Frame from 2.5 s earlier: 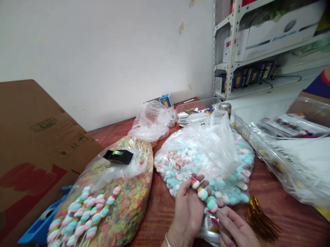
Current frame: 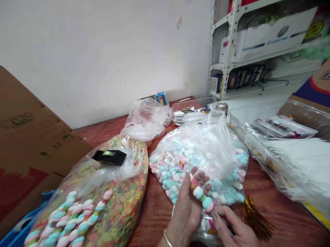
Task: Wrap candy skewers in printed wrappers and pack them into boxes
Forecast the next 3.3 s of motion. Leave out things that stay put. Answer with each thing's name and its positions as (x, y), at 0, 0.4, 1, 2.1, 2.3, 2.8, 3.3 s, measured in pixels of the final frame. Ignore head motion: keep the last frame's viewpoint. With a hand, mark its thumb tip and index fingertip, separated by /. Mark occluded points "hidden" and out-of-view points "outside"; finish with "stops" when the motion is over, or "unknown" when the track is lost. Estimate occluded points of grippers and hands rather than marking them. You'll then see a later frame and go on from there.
pastel marshmallow candy skewer: (202, 196) (202, 195) (199, 196) (198, 192) (198, 189) (199, 183) (200, 182)
clear printed candy wrapper: (187, 174) (186, 174) (186, 176) (187, 177) (190, 178) (194, 177) (197, 178)
left hand: (187, 172)/(195, 169) (187, 174)/(194, 177) (187, 168)/(188, 170) (187, 168)/(190, 172) (189, 172)/(195, 177) (199, 180)/(208, 184) (201, 184)/(209, 185)

